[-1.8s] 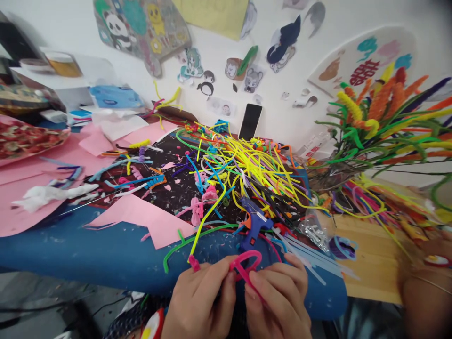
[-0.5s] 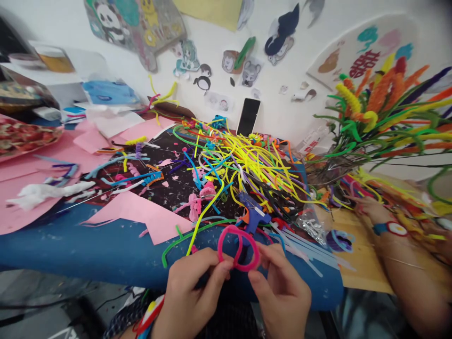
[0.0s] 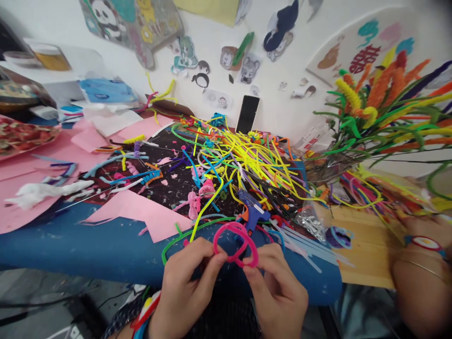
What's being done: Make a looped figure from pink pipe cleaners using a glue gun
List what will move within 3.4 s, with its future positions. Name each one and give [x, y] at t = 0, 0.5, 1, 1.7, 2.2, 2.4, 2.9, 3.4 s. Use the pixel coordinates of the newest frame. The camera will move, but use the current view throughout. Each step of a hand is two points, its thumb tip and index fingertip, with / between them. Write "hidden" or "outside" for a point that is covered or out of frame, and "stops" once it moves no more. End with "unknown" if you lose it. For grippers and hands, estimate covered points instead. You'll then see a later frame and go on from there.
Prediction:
pink pipe cleaner looped figure: [235, 245] [235, 244] [232, 238] [236, 262] [235, 261] [237, 263] [241, 266] [247, 268]
left hand: [221, 251]/[224, 265] [224, 253]/[225, 273] [225, 234]/[217, 261] [227, 268]/[231, 266] [226, 276]/[228, 280] [226, 278]/[223, 284] [214, 302]/[210, 300] unknown
right hand: [245, 261]/[244, 269] [243, 257]/[241, 265] [248, 258]/[244, 245] [252, 262]/[243, 261] [257, 278]/[241, 266] [260, 287]/[242, 273] [264, 297]/[240, 282] [261, 275]/[258, 277]

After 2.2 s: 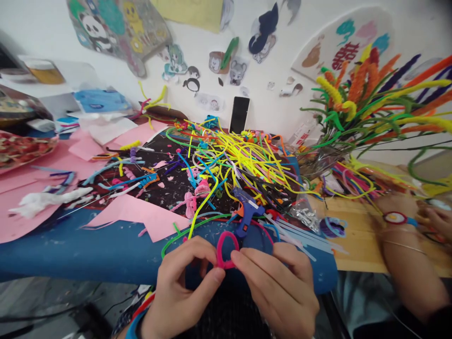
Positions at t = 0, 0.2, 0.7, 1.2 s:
pink pipe cleaner looped figure: [227, 251] [229, 252] [232, 254] [239, 257]
left hand: [220, 265]/[221, 268] [220, 267]/[216, 272] [206, 286]/[203, 285] unknown
right hand: [249, 265]/[232, 254] [250, 272]/[233, 261] [252, 279]/[231, 268] [253, 263]/[249, 263]

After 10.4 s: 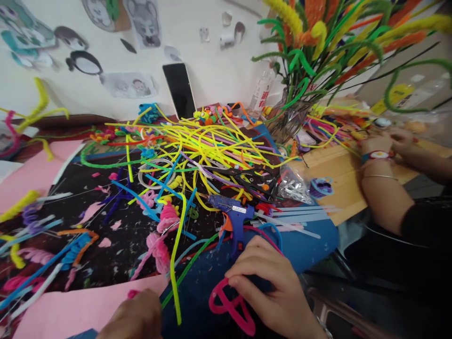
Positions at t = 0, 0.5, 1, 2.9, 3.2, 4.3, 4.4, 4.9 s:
pink pipe cleaner looped figure: [230, 306] [230, 308] [228, 317] [231, 318] [235, 310] [240, 310] [235, 306] [229, 279]
right hand: [230, 274]/[226, 282] [228, 277]/[225, 283] [224, 299]/[212, 296] [230, 300]/[220, 303] [235, 299]/[224, 296] [236, 299]/[227, 297] [239, 293]/[227, 288] [238, 272]/[241, 264]

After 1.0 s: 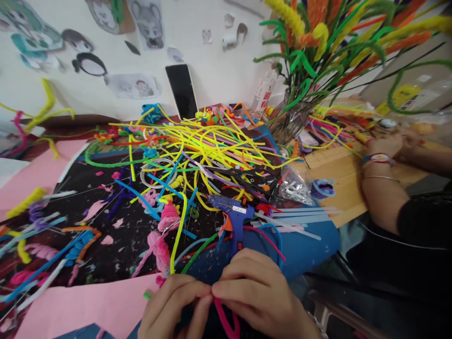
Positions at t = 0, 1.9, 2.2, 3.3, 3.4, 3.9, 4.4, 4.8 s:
pink pipe cleaner looped figure: [226, 315] [230, 317] [233, 309] [238, 308] [234, 304] [228, 277] [224, 286] [220, 287]
right hand: [222, 297]/[211, 295] [229, 299]/[218, 301] [233, 297]/[223, 295] [234, 297]/[226, 295] [237, 292]/[225, 286] [236, 272]/[240, 263] [235, 278]/[245, 275] [231, 279]/[244, 281]

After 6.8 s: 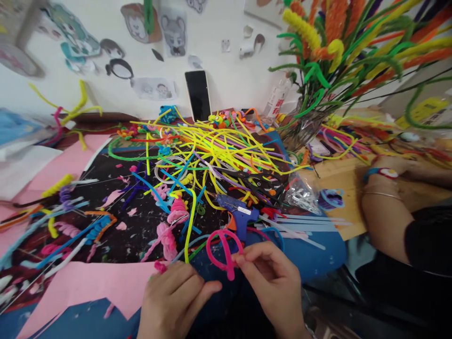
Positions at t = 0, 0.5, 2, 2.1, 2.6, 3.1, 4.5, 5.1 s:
pink pipe cleaner looped figure: [225, 252] [217, 250] [212, 245] [206, 250] [196, 263] [203, 270] outside hidden
left hand: [212, 278]/[200, 297] [210, 276]/[208, 276] [207, 279]/[210, 275] [207, 276]/[212, 270] [205, 279]/[211, 293] [204, 265]/[196, 247] [202, 321]/[213, 311] outside
right hand: [238, 257]/[246, 262] [233, 254]/[237, 256] [234, 257]/[239, 256] [231, 262]/[238, 259] [227, 266]/[239, 268] [238, 255]/[234, 258] [235, 304]/[225, 311] outside

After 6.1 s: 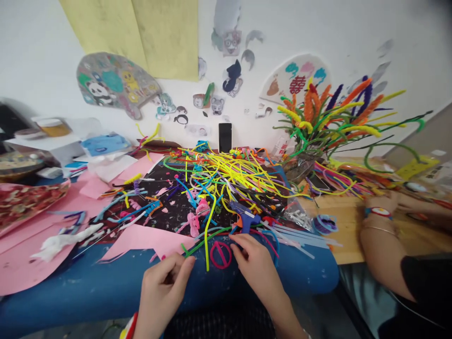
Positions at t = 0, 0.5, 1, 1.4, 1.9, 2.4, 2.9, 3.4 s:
pink pipe cleaner looped figure: [221, 254] [220, 254] [220, 252] [217, 250] [222, 243] stops
curved pink pipe cleaner: [267, 240] [267, 240] [267, 240] [267, 240] [267, 240] [267, 240] [266, 234] [231, 249]
left hand: [190, 256]/[185, 279] [214, 247]/[221, 242] [210, 250]/[217, 251] [210, 249]/[214, 251] [175, 237]/[178, 231] [207, 253]/[212, 251] [249, 258]/[255, 254] [245, 251]/[248, 258]
right hand: [234, 245]/[224, 238] [226, 258]/[225, 258] [233, 254]/[227, 253] [232, 249]/[230, 247] [224, 253]/[225, 245] [268, 243]/[267, 241] [286, 250]/[285, 246] [260, 262]/[256, 261]

